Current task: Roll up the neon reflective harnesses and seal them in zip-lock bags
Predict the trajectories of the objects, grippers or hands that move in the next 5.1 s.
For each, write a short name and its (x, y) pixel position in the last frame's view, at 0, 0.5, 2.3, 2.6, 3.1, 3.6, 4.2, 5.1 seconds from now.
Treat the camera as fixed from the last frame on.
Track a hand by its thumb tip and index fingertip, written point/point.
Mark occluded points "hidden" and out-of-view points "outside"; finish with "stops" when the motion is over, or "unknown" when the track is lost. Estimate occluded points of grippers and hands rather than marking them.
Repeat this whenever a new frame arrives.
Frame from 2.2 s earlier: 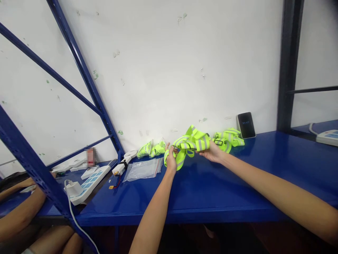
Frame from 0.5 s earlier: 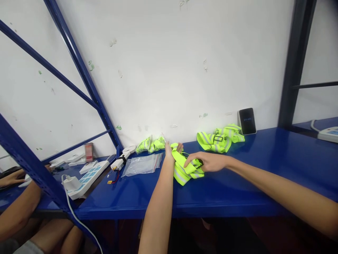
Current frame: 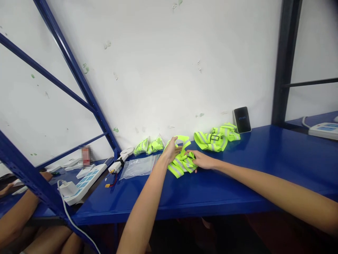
neon reflective harness: (182, 159) (181, 156) (190, 152) (188, 152) (188, 153) (187, 151) (187, 151) (181, 148)
right hand: (190, 165)/(184, 160) (189, 160)/(189, 161) (191, 139)/(191, 146) (193, 140)/(189, 144) (192, 145)/(188, 143) (190, 154)/(185, 141) (184, 145)/(184, 137) (182, 139)/(183, 130)

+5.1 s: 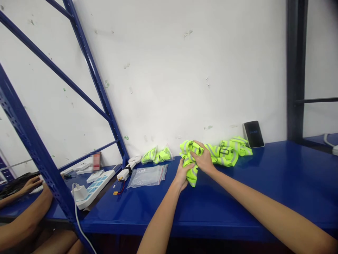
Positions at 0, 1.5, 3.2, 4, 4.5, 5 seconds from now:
neon reflective harness: (191, 159) (186, 177) (186, 174) (195, 159) (193, 165) (191, 166)
left hand: (193, 163)/(188, 155) (179, 159)/(179, 167) unknown
right hand: (192, 151)/(193, 141) (190, 165)/(185, 163) (188, 182)/(180, 164) (195, 160)/(197, 149) (193, 167)/(190, 156) (190, 167)/(188, 153)

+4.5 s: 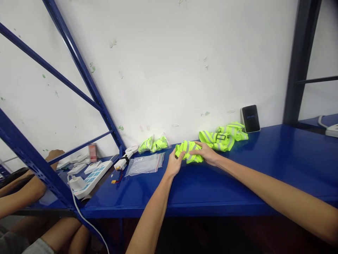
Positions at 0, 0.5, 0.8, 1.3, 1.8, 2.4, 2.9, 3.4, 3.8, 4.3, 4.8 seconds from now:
neon reflective harness: (189, 152) (187, 153) (190, 153) (194, 152) (192, 149) (190, 152) (190, 148) (192, 149) (195, 146) stops
clear zip-lock bag: (145, 164) (145, 164) (145, 164) (145, 164) (145, 164) (146, 167) (160, 148) (175, 153) (175, 151) (173, 151) (177, 157)
left hand: (185, 151)/(184, 145) (184, 150)/(181, 147) (183, 150)/(184, 149) (161, 160)/(156, 161) (160, 161)/(157, 163) (160, 163)/(158, 164) (168, 153)/(169, 154) (181, 150)/(182, 150) (179, 148)/(181, 150) (190, 159)/(189, 144) (194, 165)/(186, 143)
right hand: (189, 154)/(187, 144) (186, 154)/(185, 141) (187, 153)/(185, 145) (193, 150)/(194, 143) (191, 147)/(194, 138) (190, 150)/(192, 142) (190, 145)/(189, 141) (192, 146)/(193, 140) (195, 144)/(199, 138) (194, 146)/(197, 139) (194, 144)/(196, 137)

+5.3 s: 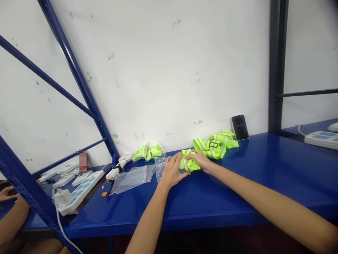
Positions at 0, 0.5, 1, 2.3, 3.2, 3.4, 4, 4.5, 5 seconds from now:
neon reflective harness: (190, 161) (188, 160) (185, 167) (185, 165) (186, 166) (186, 166) (188, 167) (186, 168) (182, 165)
clear zip-lock bag: (169, 167) (167, 167) (168, 171) (167, 170) (168, 169) (167, 169) (170, 168) (174, 168) (177, 166)
left hand: (190, 174)/(183, 153) (189, 171)/(182, 152) (188, 181)/(179, 153) (189, 178)/(179, 155) (193, 179)/(184, 156) (195, 178)/(184, 155) (195, 182)/(186, 157) (196, 183)/(186, 155) (192, 177)/(180, 153)
right hand: (186, 158)/(186, 154) (185, 157)/(184, 154) (185, 167)/(182, 161) (182, 158)/(185, 161) (184, 161)/(183, 160) (183, 155)/(184, 158) (191, 165)/(184, 163) (185, 168)/(181, 164) (184, 162)/(182, 162)

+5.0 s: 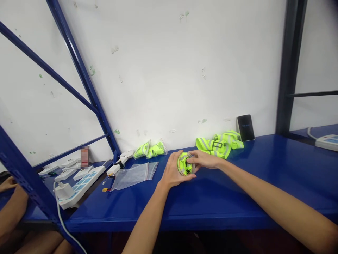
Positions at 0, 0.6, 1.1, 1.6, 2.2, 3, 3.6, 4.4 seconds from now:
neon reflective harness: (184, 164) (180, 166) (176, 167) stops
left hand: (195, 177)/(184, 151) (197, 178)/(189, 155) (202, 180)/(193, 156) (201, 170)/(195, 150) (182, 152)/(182, 153) (182, 152)/(181, 152) (182, 152)/(182, 152) (183, 153)/(184, 154)
right hand: (187, 160)/(185, 161) (186, 167)/(184, 161) (186, 166)/(186, 163) (185, 161)/(185, 162) (189, 152)/(189, 155) (185, 159)/(185, 160) (186, 158)/(186, 159) (186, 156)/(186, 159)

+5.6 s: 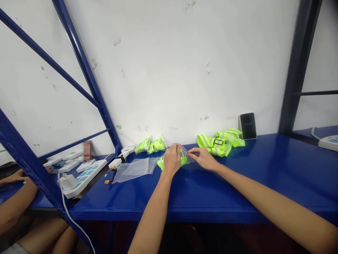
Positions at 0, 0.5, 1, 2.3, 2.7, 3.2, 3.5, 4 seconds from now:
right hand: (187, 154)/(186, 156) (186, 155)/(185, 156) (187, 155)/(185, 156) (187, 154)/(185, 154) (189, 157)/(191, 160) (190, 159)/(191, 160) (187, 156)/(190, 161) (186, 152)/(185, 154)

